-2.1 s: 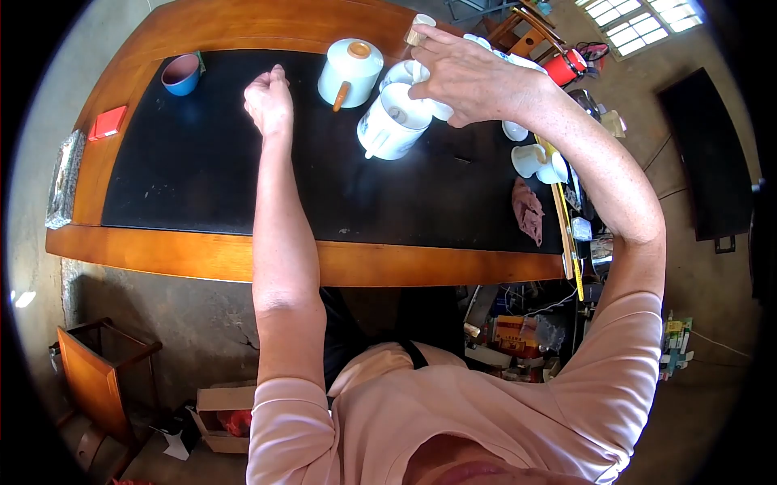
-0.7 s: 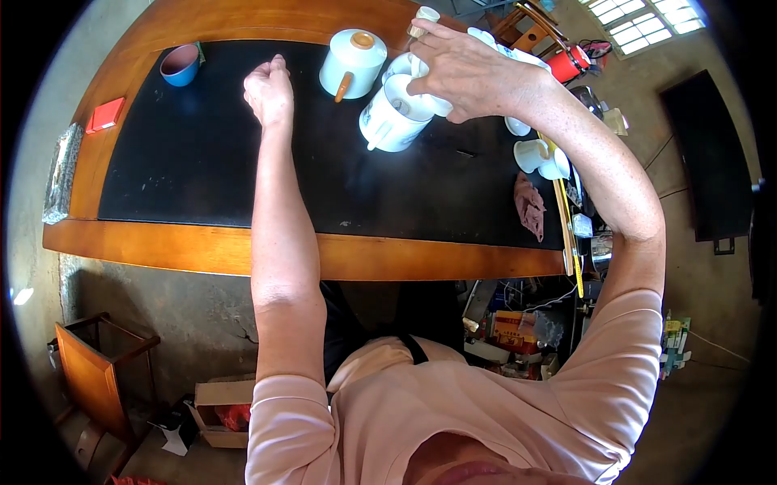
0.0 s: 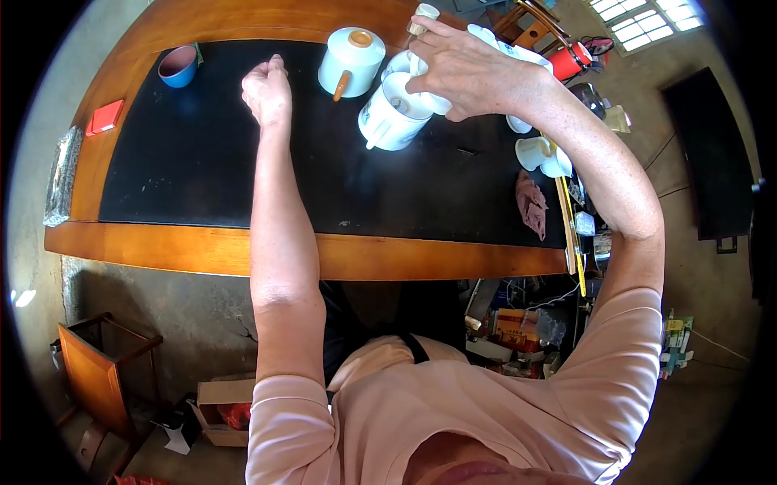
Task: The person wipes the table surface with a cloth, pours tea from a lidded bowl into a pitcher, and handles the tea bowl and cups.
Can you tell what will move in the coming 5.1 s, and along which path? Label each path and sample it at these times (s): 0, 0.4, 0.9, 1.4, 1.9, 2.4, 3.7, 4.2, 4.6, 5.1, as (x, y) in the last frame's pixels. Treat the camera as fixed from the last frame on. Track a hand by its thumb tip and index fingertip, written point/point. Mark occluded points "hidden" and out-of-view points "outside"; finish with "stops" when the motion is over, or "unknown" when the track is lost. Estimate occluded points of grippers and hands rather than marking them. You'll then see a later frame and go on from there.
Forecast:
white tea bowl (gaiwan): (437, 90) (468, 92) (471, 132) stops
white tea bowl lid: (419, 81) (475, 85) (476, 131) (475, 133) (478, 134) (498, 127) stops
white tea strainer: (404, 97) (404, 97) (404, 97) (404, 97) (404, 97) (404, 97) (392, 74) stops
left hand: (276, 57)/(282, 77) (277, 58)/(280, 73) (281, 60)/(282, 76) (283, 59)/(285, 77) (287, 59)/(287, 80) (286, 44)/(291, 67) (371, 76)/(364, 98) (378, 76)/(374, 90) stops
right hand: (451, 98)/(421, 86) (473, 111)/(467, 71) (465, 152)/(473, 121) (462, 156)/(468, 123) (479, 136)/(477, 123) (510, 125)/(505, 114) (513, 127)/(509, 114) (508, 126)/(504, 114) (509, 126)/(506, 114) (508, 132)/(510, 117)

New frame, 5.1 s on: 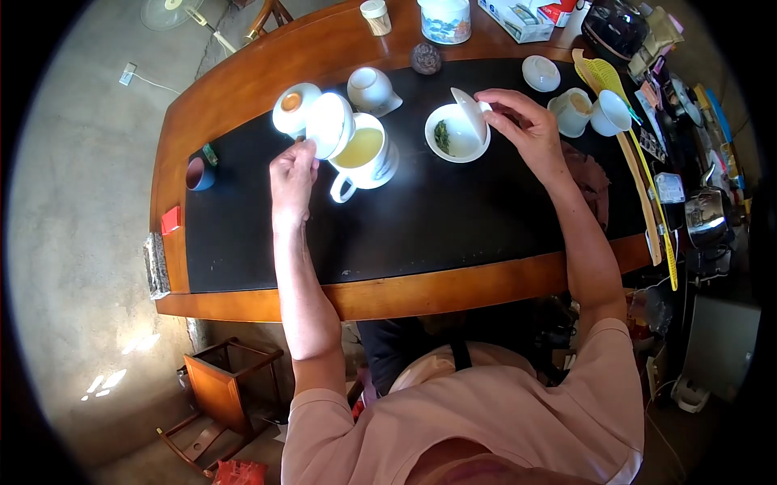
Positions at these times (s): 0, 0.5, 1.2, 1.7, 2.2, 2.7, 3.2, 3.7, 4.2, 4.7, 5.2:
white tea bowl lid: (470, 114) (479, 102) (460, 125) (456, 125) (459, 122) (463, 120) (463, 122) (463, 122) (461, 121) (457, 124) (463, 126)
white tea strainer: (329, 125) (326, 122) (318, 130) (331, 133) (272, 224) (274, 242) (290, 250) (293, 252) (295, 242) (303, 226) (301, 225)
left hand: (312, 141)/(320, 154) (310, 140)/(316, 154) (303, 151)/(314, 177) (314, 141)/(313, 168) (252, 233)/(248, 240) (266, 255)/(262, 265) (292, 277)/(287, 283) (300, 281)/(288, 270) (306, 275)/(285, 227) (326, 256)/(310, 224) (320, 255)/(306, 217)
right hand: (486, 117)/(481, 97) (499, 100)/(490, 86) (479, 123)/(471, 103) (474, 122)/(465, 102) (477, 117)/(467, 99) stops

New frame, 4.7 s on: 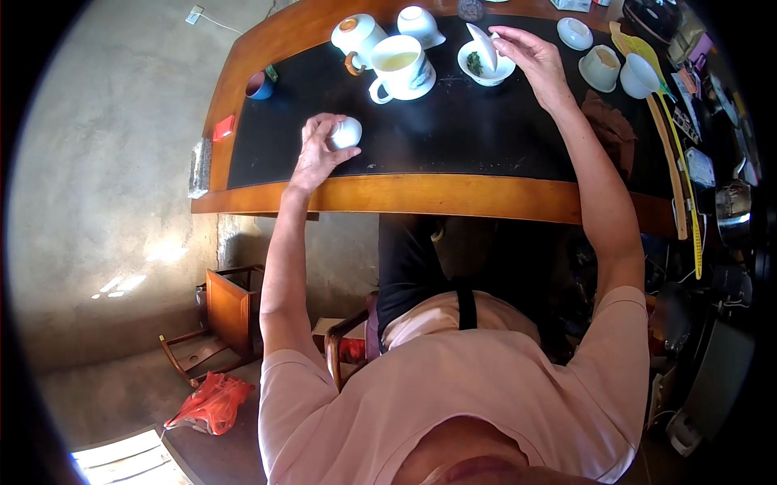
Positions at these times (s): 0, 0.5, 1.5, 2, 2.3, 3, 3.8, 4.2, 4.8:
white tea bowl lid: (482, 47) (486, 48) (502, 37) (509, 31) (510, 32) (518, 22) (516, 22) (518, 22) (509, 34)
white mug-shaped pitcher with blue pattern: (403, 69) (403, 69) (405, 68) (426, 68) (426, 61) (428, 54) (432, 50) (430, 44) (404, 68)
left hand: (357, 152)/(348, 121) (352, 151)/(346, 115) (380, 80)/(389, 91) (398, 67)/(404, 80) (408, 51)/(409, 67) (416, 43)/(409, 54) (426, 42)/(415, 44) (417, 32)/(409, 41) (371, 80)/(372, 94)
right hand: (498, 44)/(490, 31) (501, 43)/(493, 28) (512, 32)/(509, 18) (520, 28)/(518, 16) (519, 29)/(515, 15) (536, 20)/(529, 10) (535, 22)/(528, 11) (534, 22)/(529, 13) (523, 27)/(516, 18)

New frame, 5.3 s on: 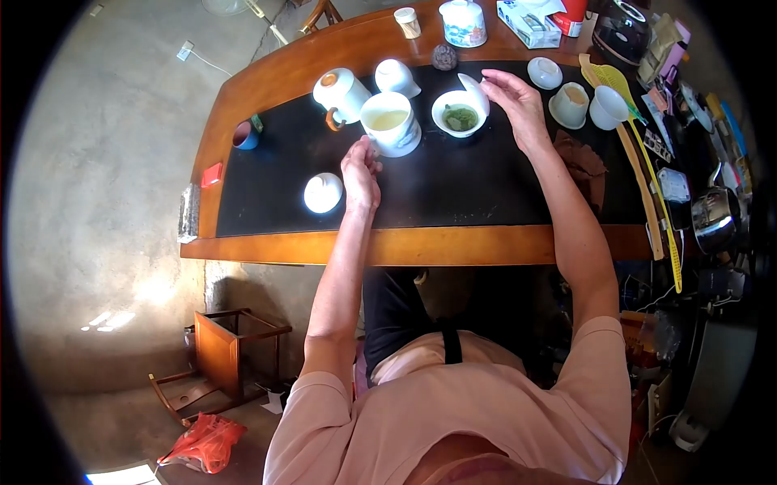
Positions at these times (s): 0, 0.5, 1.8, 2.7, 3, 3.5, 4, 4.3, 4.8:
white tea bowl lid: (475, 93) (459, 107) (457, 115) stops
white tea strainer: (323, 193) (323, 193) (323, 193) (323, 193) (327, 188) (298, 174) (370, 102) (383, 107) (382, 109)
left hand: (363, 138)/(369, 148) (351, 164)/(335, 151) (281, 205)/(283, 203) (309, 197)/(288, 191) (337, 198)/(311, 168) (288, 171)/(292, 155) (372, 123)/(352, 109) (393, 126)/(365, 115) (375, 133)/(334, 108)
right hand: (484, 84)/(481, 75) (461, 104)/(461, 90) (445, 143)/(446, 100) (446, 135)/(450, 99) stops

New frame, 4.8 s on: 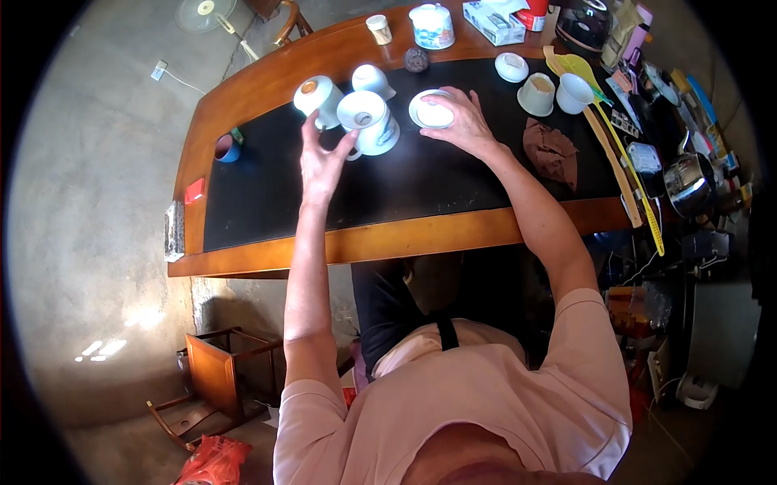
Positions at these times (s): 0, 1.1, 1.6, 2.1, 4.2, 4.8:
left hand: (357, 134)/(316, 113) (264, 192)/(253, 195) (286, 182)/(281, 172) (353, 134)/(358, 127) unknown

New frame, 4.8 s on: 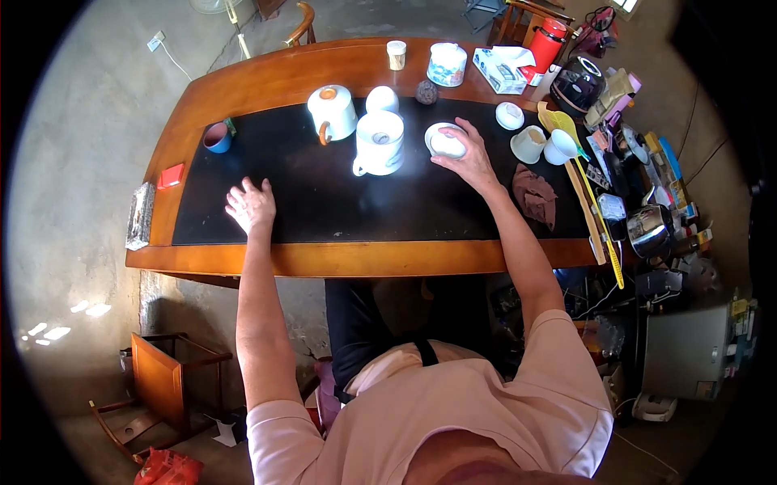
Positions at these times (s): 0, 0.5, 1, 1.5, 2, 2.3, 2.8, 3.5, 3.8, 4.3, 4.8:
white tea bowl (gaiwan): (446, 142) (446, 142) (447, 143) (437, 127) (407, 114) (402, 113) (396, 110) (388, 105) (382, 103) (376, 100) (377, 110)
white tea bowl lid: (447, 141) (447, 141) (448, 141) (438, 125) (406, 115) (400, 115) (394, 112) (386, 110) (381, 109) (369, 103) (370, 112)
right hand: (434, 162)/(442, 133) (434, 165)/(442, 133) (436, 160)/(444, 132) (431, 148)/(435, 115) (415, 141)/(402, 111) (415, 139)/(399, 112) (411, 133)/(391, 108) (411, 123)/(383, 106) (411, 116)/(380, 106) (405, 109)/(373, 106) (406, 113)/(374, 111)

